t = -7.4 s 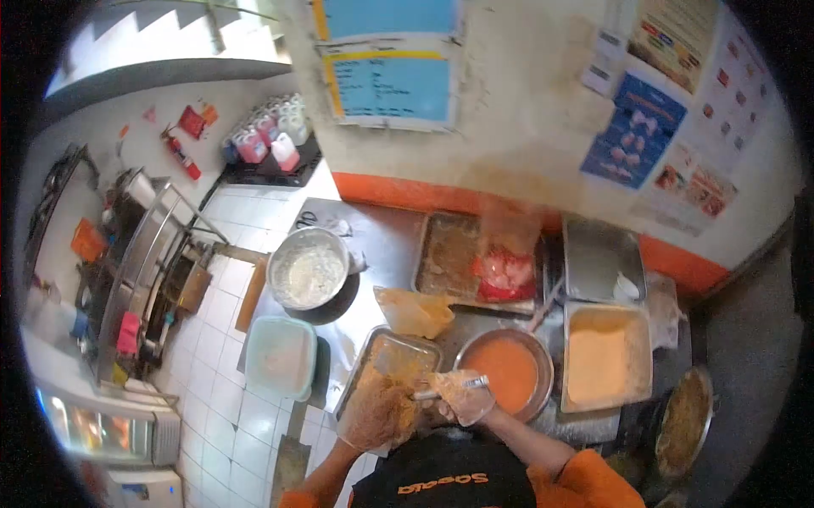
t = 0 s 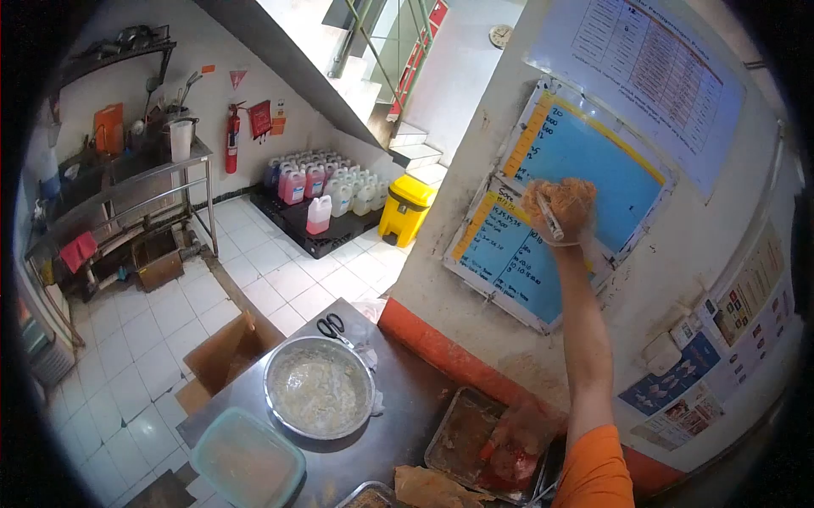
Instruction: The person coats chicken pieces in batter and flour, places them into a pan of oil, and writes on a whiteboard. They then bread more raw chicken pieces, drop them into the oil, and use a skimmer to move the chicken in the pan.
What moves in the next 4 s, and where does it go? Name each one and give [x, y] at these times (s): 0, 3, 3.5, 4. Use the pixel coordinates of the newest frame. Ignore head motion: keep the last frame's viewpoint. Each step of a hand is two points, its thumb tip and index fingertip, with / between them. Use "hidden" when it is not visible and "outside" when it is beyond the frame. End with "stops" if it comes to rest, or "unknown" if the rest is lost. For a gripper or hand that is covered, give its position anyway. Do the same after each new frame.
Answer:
white whiteboard marker: hidden hidden [561, 264] [530, 502]

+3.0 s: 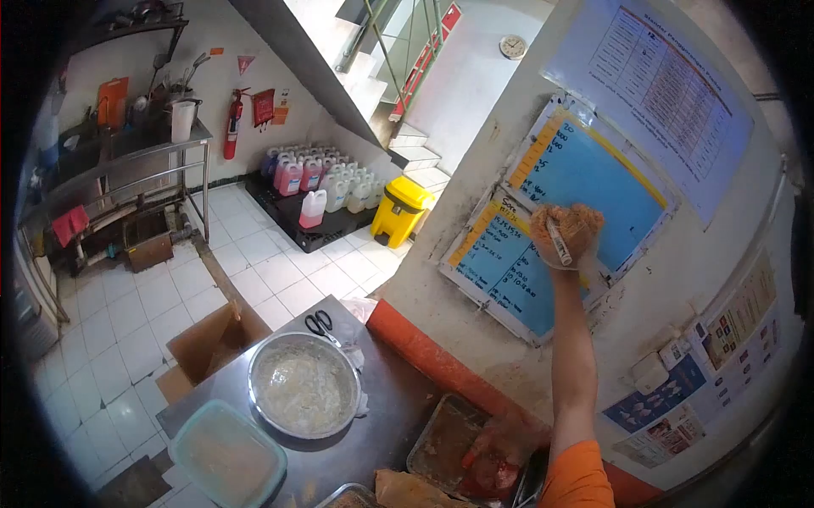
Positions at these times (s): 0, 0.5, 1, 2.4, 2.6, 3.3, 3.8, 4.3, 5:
white whiteboard marker: hidden [552, 277] [483, 475] hidden hidden [323, 444] stops
black marker cap: hidden hidden [348, 493] hidden hidden [302, 453] stops

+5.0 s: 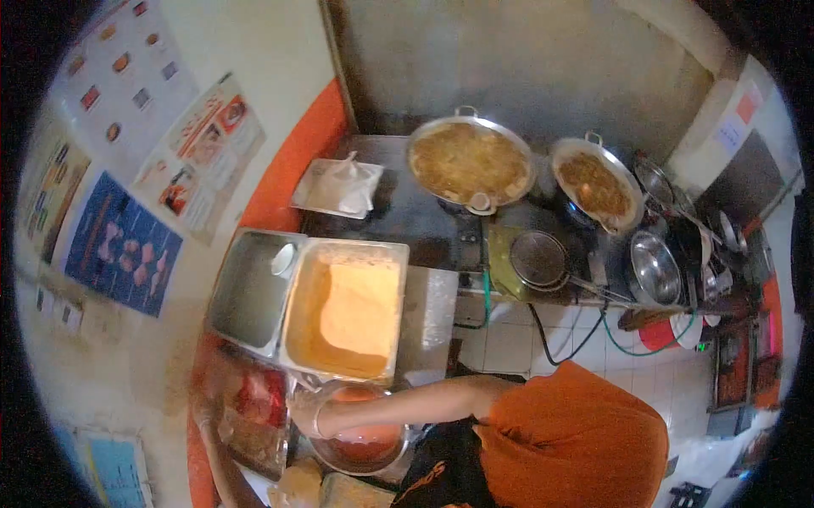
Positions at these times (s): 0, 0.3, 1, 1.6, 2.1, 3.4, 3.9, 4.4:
pale pink knife: hidden hidden [251, 384] [200, 449] hidden [177, 465] stops
clear plastic chicken bag with red print: [252, 395] [257, 397] [233, 401] [226, 429] [234, 431] [237, 435] [232, 428] [232, 429]
left hand: [209, 381]/[201, 377] [215, 397]/[207, 392] [206, 408]/[205, 404] [207, 438]/[207, 434] [219, 447]/[222, 443] [222, 432]/[222, 429] [204, 419]/[207, 419] [207, 430]/[208, 425]
right hand: [309, 421]/[311, 418] [306, 397]/[309, 395] [278, 396]/[281, 398] [266, 431]/[253, 425] [226, 411]/[231, 406] [240, 441]/[235, 433] [256, 458]/[252, 455] [247, 439]/[244, 434]

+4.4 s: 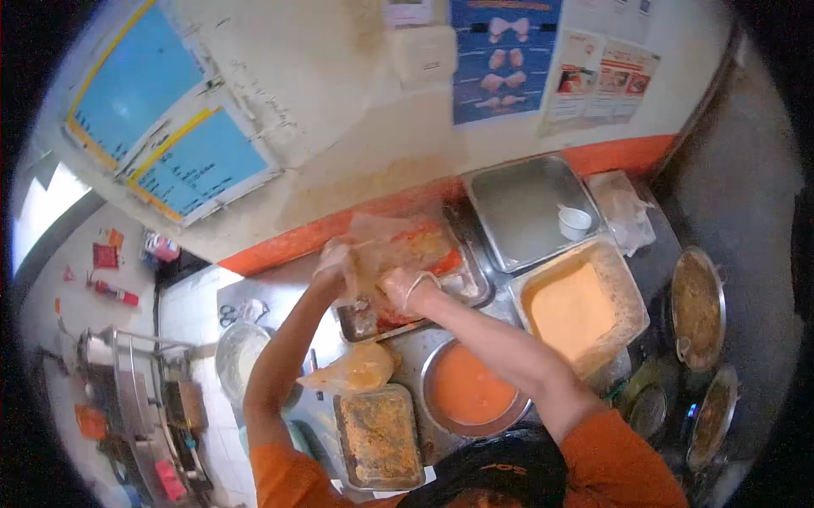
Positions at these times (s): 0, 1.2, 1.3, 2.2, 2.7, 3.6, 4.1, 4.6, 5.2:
clear plastic chicken bag with red print: [379, 269] [378, 278] [380, 273] [382, 279] [384, 275] [378, 266] [376, 272] [356, 273] [389, 266]
raw pink chicken piece: hidden hidden hidden [569, 285] [566, 303] [561, 333] stops
dark red raw chicken piece: hidden hidden hidden hidden hidden hidden [591, 288] [594, 318] [594, 318]
left hand: [363, 247]/[367, 244] [361, 260]/[366, 256] [362, 263]/[366, 259] [365, 260]/[369, 254] [366, 268]/[366, 257] [350, 247]/[354, 249] [361, 257]/[367, 249] [326, 278]/[331, 255] [363, 311]/[367, 292]
right hand: [390, 295]/[389, 287] [397, 312]/[396, 303] [397, 312]/[397, 304] [563, 299]/[562, 287] [394, 303]/[397, 302] [389, 295]/[392, 291] [564, 305]/[565, 280] [389, 289]/[390, 287] [398, 314]/[391, 309]

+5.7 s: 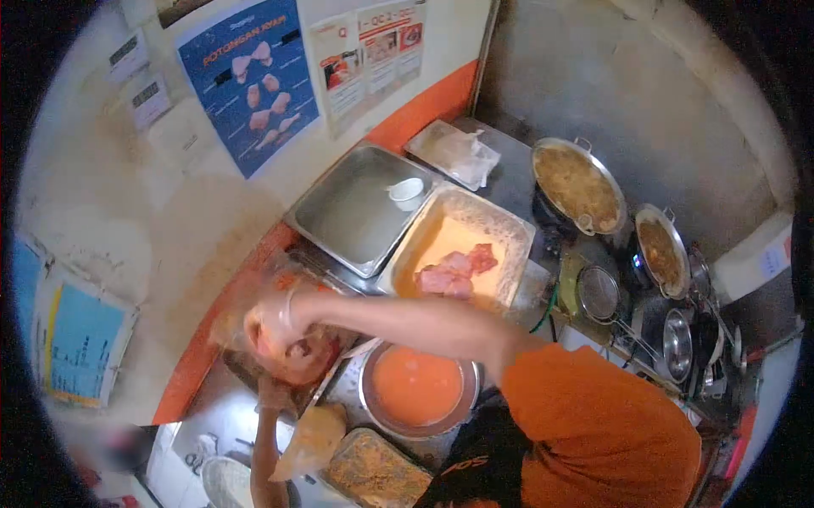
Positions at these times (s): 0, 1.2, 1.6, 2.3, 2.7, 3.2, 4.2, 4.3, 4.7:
clear plastic chicken bag with red print: [277, 333] [291, 344] [269, 333] [245, 337] [201, 345] [468, 463] outside outside outside
raw pink chicken piece: hidden hidden hidden [266, 342] [488, 293] [539, 336] hidden hidden hidden
left hand: [291, 386]/[282, 365] [270, 359]/[278, 342] [235, 352]/[251, 336] [197, 361]/[209, 341] [190, 435]/[202, 413] [498, 491]/[494, 479] outside outside outside
right hand: [284, 356]/[268, 346] [294, 351]/[290, 347] [269, 355]/[265, 340] [263, 354]/[259, 346] [479, 295]/[473, 249] [490, 468]/[477, 463] [506, 480]/[503, 465] [498, 486]/[496, 472] outside/[512, 504]

